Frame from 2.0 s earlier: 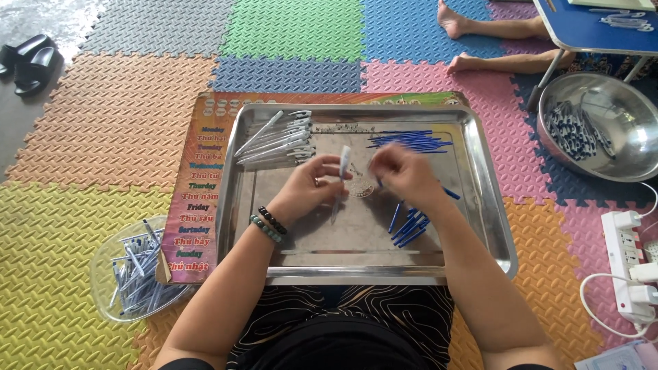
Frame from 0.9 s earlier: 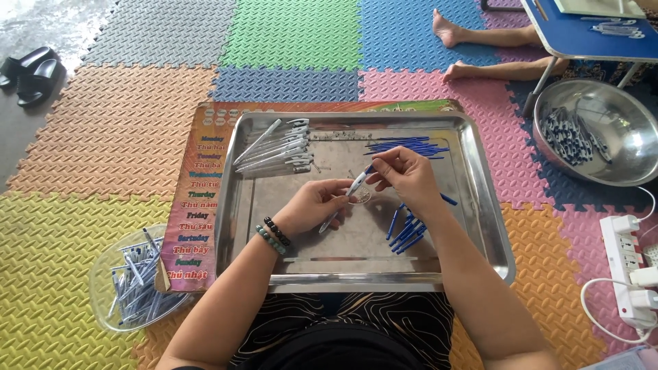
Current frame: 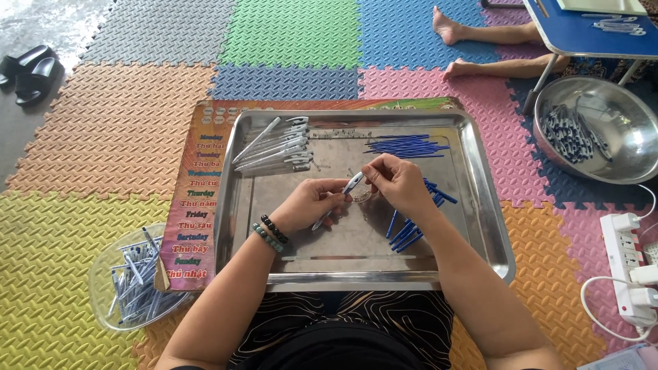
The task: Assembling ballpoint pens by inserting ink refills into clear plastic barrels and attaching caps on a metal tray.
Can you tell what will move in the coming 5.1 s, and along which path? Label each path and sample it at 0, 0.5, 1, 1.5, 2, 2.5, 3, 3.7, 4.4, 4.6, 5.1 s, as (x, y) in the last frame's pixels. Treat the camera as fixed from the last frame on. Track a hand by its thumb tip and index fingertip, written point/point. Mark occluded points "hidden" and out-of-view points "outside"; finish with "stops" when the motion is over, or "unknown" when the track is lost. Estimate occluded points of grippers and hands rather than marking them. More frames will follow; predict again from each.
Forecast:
clear pen barrel with white clip: (337, 201) (339, 202) (338, 201) (256, 157) (140, 238) hidden hidden hidden hidden hidden hidden
clear pen barrel with white clip: (256, 140) (256, 140) (256, 140) (256, 140) (256, 140) (264, 135) (292, 149) (339, 170) (329, 173) (333, 180) (334, 183)
left hand: (341, 199)/(350, 184) (342, 199)/(352, 185) (343, 197)/(351, 182) (263, 166)/(266, 139) (130, 242)/(126, 228) (260, 143)/(265, 129) (284, 141)/(284, 122) (345, 178)/(343, 174) (337, 176)/(332, 168) (339, 177)/(342, 171) (345, 186)/(348, 168)
right hand: (367, 169)/(364, 173) (369, 172)/(364, 174) (366, 170)/(361, 171) (364, 170)/(363, 168) (361, 171)/(363, 169) (370, 170)/(364, 162) (365, 168)/(360, 162) (350, 183)/(349, 169) (369, 166)/(363, 160) (370, 161)/(367, 154) (366, 172)/(364, 162)

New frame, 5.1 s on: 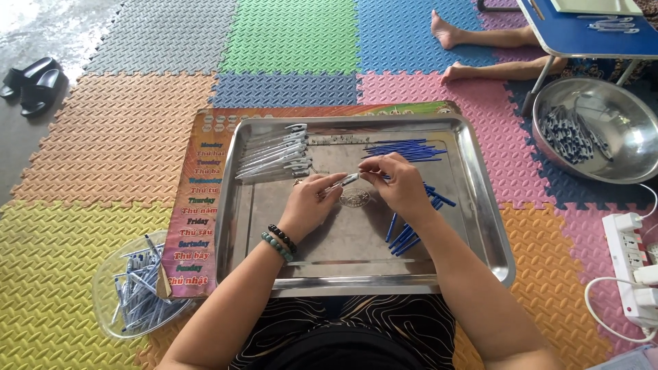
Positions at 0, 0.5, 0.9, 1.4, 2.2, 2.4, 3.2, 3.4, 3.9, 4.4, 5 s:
clear pen barrel with white clip: (329, 189) (328, 180) (333, 193) (331, 173) (343, 204) (344, 204) (328, 197) (332, 198) (341, 217) stops
short blue pen plunger: hidden hidden hidden hidden hidden hidden (397, 187) (391, 184) (370, 178) (373, 178) (378, 169)
thin blue ink refill: hidden hidden hidden (389, 158) (383, 149) (376, 154) hidden hidden hidden hidden hidden
left hand: (342, 191)/(345, 173) (330, 176)/(334, 166) (335, 184)/(336, 170) (335, 173)/(334, 159) (349, 197)/(355, 187) (350, 196)/(356, 184) (331, 182)/(330, 157) (336, 185)/(337, 164) (348, 212)/(356, 182) (345, 206)/(352, 175) (346, 206)/(353, 179)
right hand: (362, 177)/(360, 167) (396, 181)/(395, 172) (392, 174)/(393, 170) (384, 160)/(382, 149) (377, 160)/(395, 125) (374, 161)/(388, 134) (400, 191)/(401, 185) (394, 180)/(394, 174) (364, 183)/(365, 178) (367, 186)/(368, 178) (373, 171)/(371, 168)

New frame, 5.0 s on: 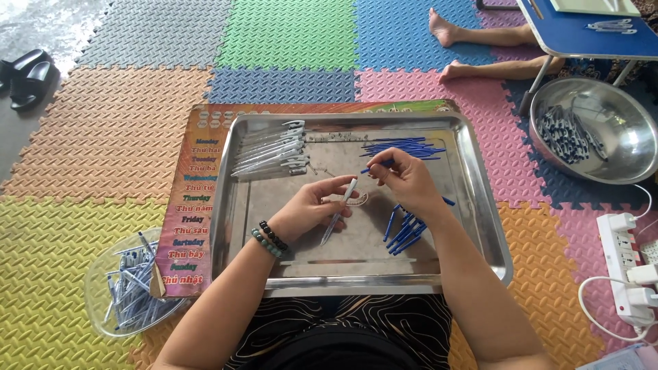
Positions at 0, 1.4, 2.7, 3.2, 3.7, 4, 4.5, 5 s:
clear pen barrel with white clip: (339, 211) (344, 212) (342, 211) (341, 213) (293, 173) (146, 194) hidden hidden
left hand: (345, 204)/(351, 177) (347, 207)/(357, 187) (345, 204)/(354, 184) (345, 205)/(354, 185) (297, 172)/(298, 147) (146, 205)/(141, 183) (189, 161)/(186, 145) (261, 166)/(271, 157)
right hand: (371, 168)/(370, 166) (370, 165)/(367, 151) (363, 173)/(360, 176) (363, 173)/(361, 176) (389, 155)/(388, 151) (351, 180)/(346, 172) (340, 187)/(338, 185) (356, 174)/(350, 164)

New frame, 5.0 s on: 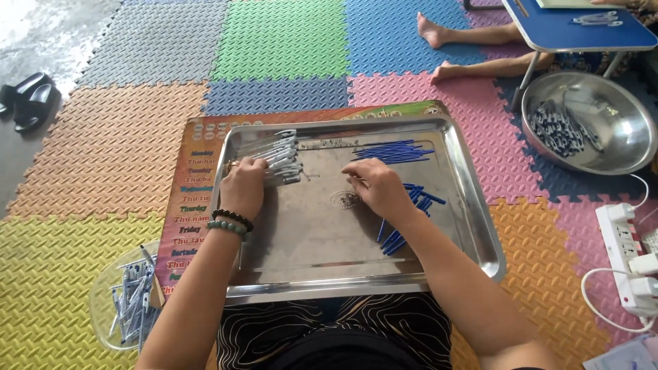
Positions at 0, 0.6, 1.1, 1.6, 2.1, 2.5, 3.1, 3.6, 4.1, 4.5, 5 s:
clear pen barrel with white clip: hidden (344, 209) (338, 212) (329, 212) (326, 216) (330, 220) (333, 210) (333, 216) (338, 219) stops
short blue pen plunger: hidden hidden hidden hidden hidden hidden (402, 187) (368, 175) (362, 164) (354, 170) (355, 173)
thin blue ink refill: hidden hidden hidden (375, 182) (355, 173) (351, 183) hidden hidden hidden hidden hidden
left hand: (256, 175)/(266, 166) (338, 218)/(342, 179) (335, 217)/(339, 179) (329, 206)/(330, 175) (330, 210)/(336, 185) (334, 218)/(345, 194) (333, 207)/(335, 175) (335, 212)/(338, 184) (341, 215)/(342, 190) (342, 218)/(346, 194) (338, 219)/(346, 195)
right hand: (348, 180)/(341, 170) (350, 177)/(354, 167) (348, 178)/(346, 179) (389, 182)/(390, 179) (367, 168)/(364, 163) (354, 175)/(355, 169) (404, 188)/(405, 183) (363, 176)/(360, 161) (366, 158)/(368, 147) (359, 164)/(360, 150) (359, 167)/(358, 157)

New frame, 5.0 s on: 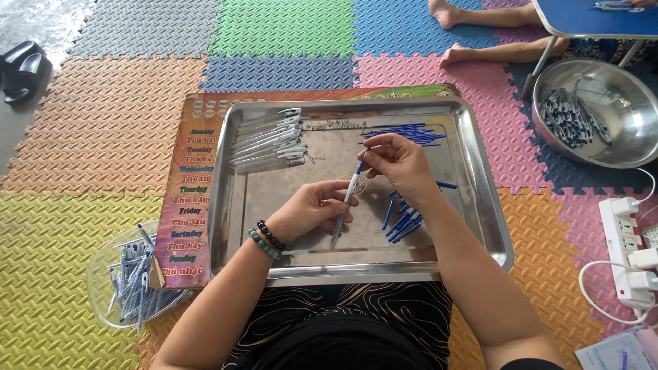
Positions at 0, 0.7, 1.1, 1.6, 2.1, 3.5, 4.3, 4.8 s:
clear pen barrel with white clip: (344, 210) (345, 210) (342, 208) (341, 210) (343, 210) (148, 238) hidden hidden
left hand: (344, 207)/(353, 183) (345, 207)/(352, 185) (343, 205)/(351, 185) (343, 206)/(351, 185) (344, 206)/(353, 185) (140, 253)/(149, 245) (268, 160)/(277, 149) (306, 167)/(307, 160)
right hand: (368, 154)/(367, 144) (362, 163)/(359, 158) (360, 165)/(356, 164) (359, 168)/(358, 170) (360, 170)/(358, 170) (345, 165)/(346, 166) (372, 179)/(366, 164) (372, 177)/(374, 174)

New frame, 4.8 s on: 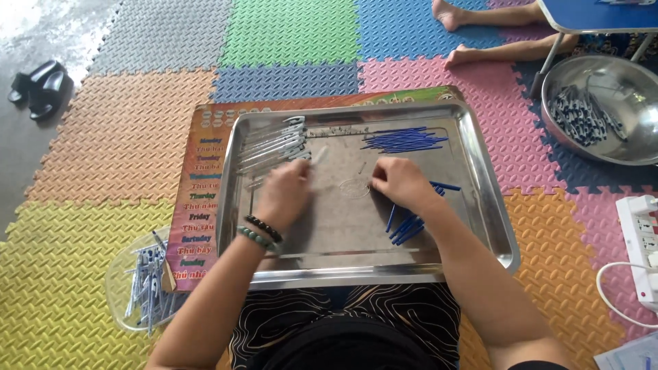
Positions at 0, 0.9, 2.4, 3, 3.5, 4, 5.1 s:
clear pen barrel with white clip: (308, 170) (351, 200) (343, 198) (347, 200) (345, 194) (342, 191) (339, 196)
thin blue ink refill: hidden hidden (378, 155) (366, 171) hidden hidden hidden
bunch of short blue pen plungers: (410, 221) (410, 221) (410, 221) (410, 221) (410, 214) (398, 172) (390, 175)
left hand: (308, 177)/(309, 170) (352, 206)/(351, 178) (346, 204)/(346, 180) (347, 208)/(352, 186) (345, 199)/(347, 176) (342, 198)/(344, 177) (343, 203)/(343, 180)
right hand: (374, 183)/(375, 180) (365, 157)/(362, 151) (391, 142)/(387, 141) (373, 163)/(363, 164) (419, 245)/(399, 223) (393, 179)/(385, 174) (372, 154)/(371, 152)

